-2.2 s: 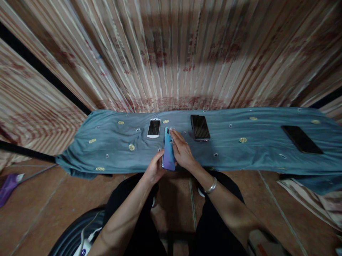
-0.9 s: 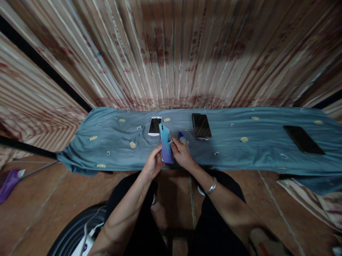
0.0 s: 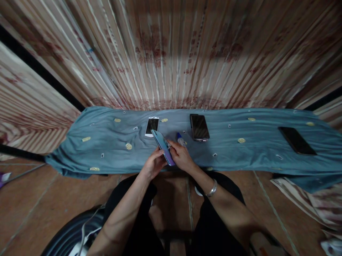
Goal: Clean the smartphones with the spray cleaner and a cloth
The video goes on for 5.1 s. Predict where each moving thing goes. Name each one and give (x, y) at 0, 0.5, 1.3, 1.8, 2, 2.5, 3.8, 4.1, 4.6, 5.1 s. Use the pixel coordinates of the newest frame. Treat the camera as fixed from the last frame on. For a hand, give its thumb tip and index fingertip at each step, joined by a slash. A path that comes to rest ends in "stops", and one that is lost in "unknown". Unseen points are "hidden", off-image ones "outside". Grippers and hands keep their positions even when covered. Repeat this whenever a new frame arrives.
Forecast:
blue-purple gradient smartphone: (163, 148) (161, 145) (157, 143) (155, 142) (155, 142) (160, 143) (156, 140) (159, 141) (169, 150) (174, 152)
small grey cleaning cloth: (168, 145) (168, 147) (167, 151) (167, 159) (168, 159) (164, 146) (160, 145) (162, 143) (167, 134) (174, 136)
left hand: (165, 151)/(165, 149) (164, 149)/(164, 144) (158, 145)/(157, 139) (158, 144)/(153, 139) (159, 144)/(152, 139) (163, 146)/(162, 143) (157, 141)/(159, 143) (159, 142)/(160, 143) (169, 151)/(169, 151) (172, 153)/(173, 155)
right hand: (170, 148)/(162, 140) (170, 150)/(160, 143) (169, 153)/(160, 152) (169, 158)/(163, 160) (170, 158)/(163, 158) (169, 156)/(159, 144) (169, 155)/(156, 148) (169, 154)/(158, 145) (171, 145)/(165, 134) (175, 140)/(170, 128)

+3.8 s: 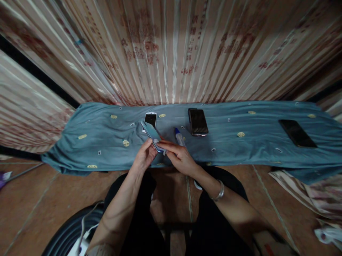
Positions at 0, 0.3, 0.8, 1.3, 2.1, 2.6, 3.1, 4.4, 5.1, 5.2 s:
blue-purple gradient smartphone: (153, 136) (156, 137) (166, 146) (171, 147) (169, 146) (169, 146) (164, 143) (154, 136) stops
small grey cleaning cloth: (157, 142) (159, 139) (164, 129) (172, 132) (167, 129) (171, 131) (165, 133) (158, 141) (163, 142) (162, 142)
left hand: (154, 137)/(156, 139) (156, 138)/(157, 139) (166, 147)/(167, 147) (169, 149)/(171, 151) (167, 145)/(168, 147) (165, 145)/(168, 147) (161, 142)/(163, 142) (153, 136)/(155, 138) (148, 134)/(153, 134) (149, 134)/(154, 135)
right hand: (166, 151)/(153, 144) (166, 150)/(155, 141) (169, 141)/(162, 129) (173, 136)/(167, 123) (171, 139)/(164, 127) (172, 137)/(167, 125) (168, 142)/(162, 131) (163, 153)/(153, 142) (168, 153)/(158, 142) (167, 153)/(157, 143)

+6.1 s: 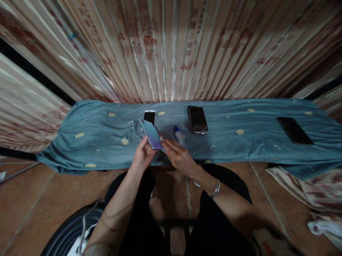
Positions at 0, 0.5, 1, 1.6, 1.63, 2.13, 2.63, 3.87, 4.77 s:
blue-purple gradient smartphone: (151, 134) (154, 134) (162, 141) (172, 146) (172, 146) (168, 144) (165, 143) hidden (164, 141)
small grey cleaning cloth: (161, 140) (158, 140) (162, 132) (170, 127) (170, 127) (170, 129) (164, 130) (156, 139) (164, 128)
left hand: (148, 133)/(154, 134) (153, 135)/(156, 137) (162, 141)/(163, 141) (170, 147)/(171, 148) (170, 147)/(171, 148) (167, 145)/(167, 146) (165, 142)/(165, 144) unknown
right hand: (165, 151)/(157, 142) (163, 153)/(154, 143) (165, 145)/(157, 134) (170, 136)/(165, 126) (171, 136)/(166, 125) (170, 138)/(166, 128) (167, 142)/(159, 131) (162, 150)/(152, 140) (166, 138)/(160, 128)

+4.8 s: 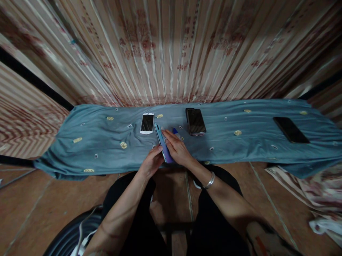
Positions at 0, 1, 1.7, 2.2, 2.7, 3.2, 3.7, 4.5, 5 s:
blue-purple gradient smartphone: (162, 144) (163, 143) (153, 139) (150, 137) (150, 135) (157, 135) (174, 130) (199, 125) (201, 125)
small grey cleaning cloth: (162, 131) (163, 131) (160, 139) (164, 146) (161, 143) (173, 143) (186, 143) (205, 143) (207, 143)
left hand: (164, 147)/(165, 146) (162, 146)/(164, 146) (153, 139)/(155, 139) (151, 137)/(152, 138) (153, 137)/(154, 139) (163, 139)/(161, 139) (173, 137)/(171, 132) (198, 143)/(191, 130) (200, 142)/(193, 130)
right hand: (165, 141)/(159, 131) (165, 139)/(159, 130) (165, 148)/(155, 140) (166, 152)/(158, 143) (165, 152)/(155, 144) (163, 153)/(159, 142) (181, 143)/(177, 140) (205, 135)/(207, 138) (207, 134)/(209, 138)

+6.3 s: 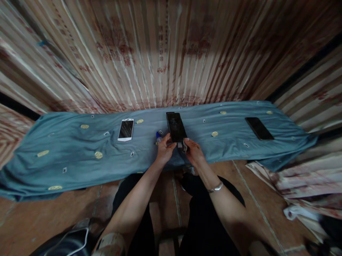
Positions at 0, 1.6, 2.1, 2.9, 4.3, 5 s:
small spray bottle with blue cap: (159, 138) (159, 138) (159, 138) (159, 138) (148, 151) (149, 152)
small grey cleaning cloth: (182, 146) (180, 146) (174, 145) (146, 148) (130, 148) (135, 148)
left hand: (177, 143)/(175, 134) (175, 140)/(171, 132) (166, 140)/(163, 132) (143, 147)/(145, 148) (123, 143)/(129, 141) (128, 145)/(132, 141)
right hand: (182, 137)/(183, 140) (180, 135)/(182, 145) (176, 135)/(175, 143) (152, 141)/(150, 144) (139, 144)/(140, 141) (141, 150)/(139, 139)

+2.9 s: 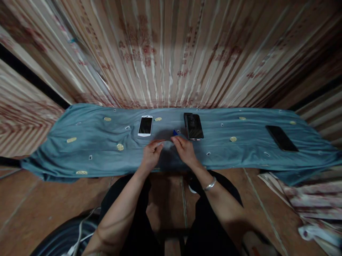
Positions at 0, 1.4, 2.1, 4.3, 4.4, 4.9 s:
small spray bottle with blue cap: (176, 134) (169, 147) (169, 148) (173, 137) stops
small grey cleaning cloth: (166, 144) (151, 142) (155, 143) (162, 145) (163, 144) (165, 143)
left hand: (165, 143)/(166, 144) (145, 137)/(150, 136) (149, 139)/(153, 136) (151, 137)/(144, 128) unknown
right hand: (173, 138)/(169, 140) (161, 139)/(160, 137) (162, 146)/(160, 135) (164, 138)/(165, 141) stops

